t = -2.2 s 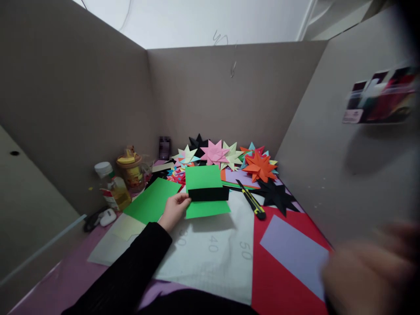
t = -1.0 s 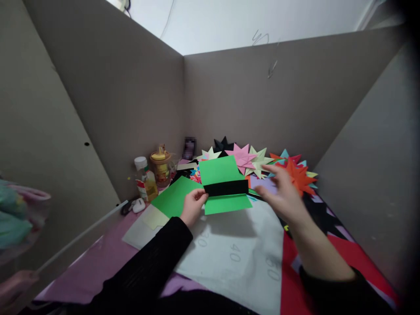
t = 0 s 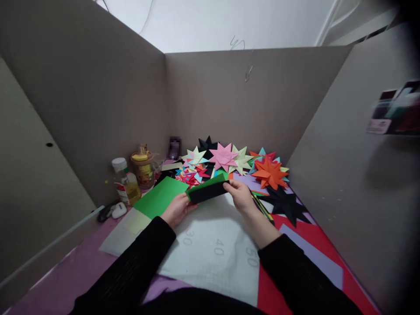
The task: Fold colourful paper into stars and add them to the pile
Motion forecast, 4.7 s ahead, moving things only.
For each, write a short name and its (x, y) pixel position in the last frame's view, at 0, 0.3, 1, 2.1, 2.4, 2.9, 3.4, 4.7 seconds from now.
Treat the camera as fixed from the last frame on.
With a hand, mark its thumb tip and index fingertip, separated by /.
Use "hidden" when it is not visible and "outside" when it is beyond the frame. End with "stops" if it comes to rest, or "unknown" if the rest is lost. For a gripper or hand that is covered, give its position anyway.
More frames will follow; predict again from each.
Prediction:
green paper square: (210, 181) (210, 180) (207, 186) (208, 187) (205, 185) (202, 199) stops
black paper strip: (209, 192) (212, 192) (206, 195) (205, 195) (204, 194) (199, 190) (199, 190) (203, 192)
left hand: (196, 196)/(197, 195) (196, 194)/(193, 190) (197, 195)/(195, 188) (193, 193)/(195, 193) (191, 192)/(192, 192) (188, 190)/(189, 189) (188, 190)/(188, 190) (192, 192)/(191, 191)
right hand: (224, 185)/(224, 188) (224, 185)/(225, 188) (220, 188)/(222, 193) stops

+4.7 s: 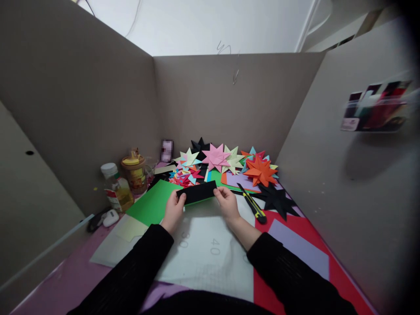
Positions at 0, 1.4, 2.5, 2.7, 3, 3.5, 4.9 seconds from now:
black paper strip: (197, 192) (200, 193) (202, 194) (203, 195) (203, 195) (204, 192) (206, 196)
left hand: (186, 193)/(185, 193) (186, 193)/(185, 197) (183, 194)/(186, 191) (185, 194)/(186, 192) (186, 195)/(185, 190) (192, 200)/(185, 209) (194, 200)/(190, 207)
right hand: (215, 189)/(215, 193) (215, 190)/(217, 194) (216, 190)/(218, 193) (217, 190)/(218, 192) (217, 189)/(219, 193) (218, 189)/(219, 192) (221, 201)/(223, 206)

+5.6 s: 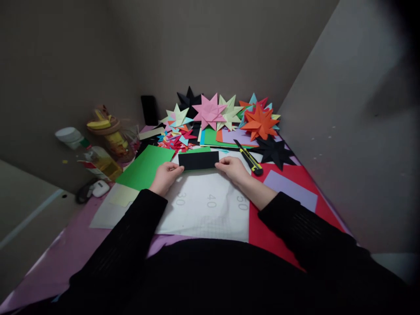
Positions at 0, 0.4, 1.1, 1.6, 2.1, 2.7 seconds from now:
black paper strip: (199, 160) (199, 161) (199, 169) stops

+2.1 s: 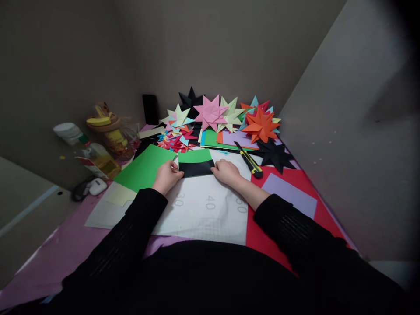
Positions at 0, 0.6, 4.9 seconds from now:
black paper strip: (197, 168) (197, 168) (210, 163)
yellow and black utility knife: (250, 162) (250, 162) (235, 151)
left hand: (183, 173)/(178, 170) (181, 174)/(181, 171) (209, 176)/(211, 170)
right hand: (213, 167)/(215, 170) (213, 169)/(214, 165) (246, 161)/(242, 149)

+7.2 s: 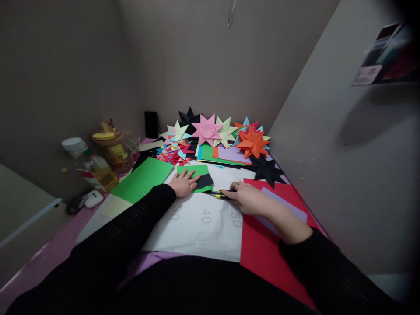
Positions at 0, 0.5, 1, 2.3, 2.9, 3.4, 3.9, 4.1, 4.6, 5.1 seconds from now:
black paper strip: (202, 181) (200, 183) (199, 184) (206, 181) (203, 181) (219, 159) (212, 149) (212, 149) (212, 149) hidden
yellow and black utility knife: (220, 194) (216, 196) (201, 200) (242, 172) stops
left hand: (196, 184)/(200, 176) (194, 185)/(199, 178) (193, 186)/(200, 178) (197, 188)/(201, 179) (196, 184)/(193, 179) (187, 176)/(184, 173) (194, 198)/(204, 188) (194, 198)/(205, 190) (194, 198)/(204, 191) (178, 164)/(172, 154)
right hand: (235, 200)/(220, 194) (234, 205)/(219, 194) (216, 208)/(203, 196) (216, 181)/(212, 168) (214, 180)/(211, 174) (229, 163)/(230, 160) unknown

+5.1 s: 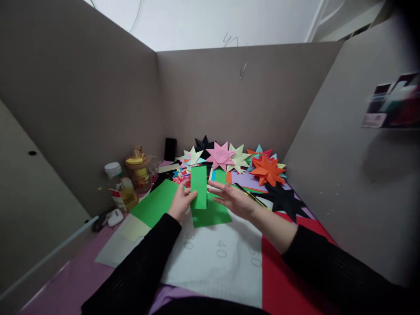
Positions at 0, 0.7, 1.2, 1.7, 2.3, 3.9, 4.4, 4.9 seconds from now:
green paper strip: (199, 187) (171, 180) stops
lavender paper sheet: hidden (306, 261) (290, 260) (218, 227) (161, 201) stops
red paper sheet: (290, 267) (290, 267) (290, 267) (290, 267) (309, 285) (311, 264) (304, 246) (298, 241)
black paper star: (284, 199) (284, 199) (284, 199) (284, 199) (284, 199) (273, 191) (289, 154) hidden
left hand: (196, 189)/(189, 178) (199, 224)/(202, 205) (258, 264)/(248, 224) unknown
right hand: (226, 178)/(209, 180) (304, 246)/(295, 226) (272, 235)/(271, 232) (290, 227)/(280, 213) (283, 230)/(277, 217) (284, 189)/(286, 190) (295, 159)/(293, 159) unknown

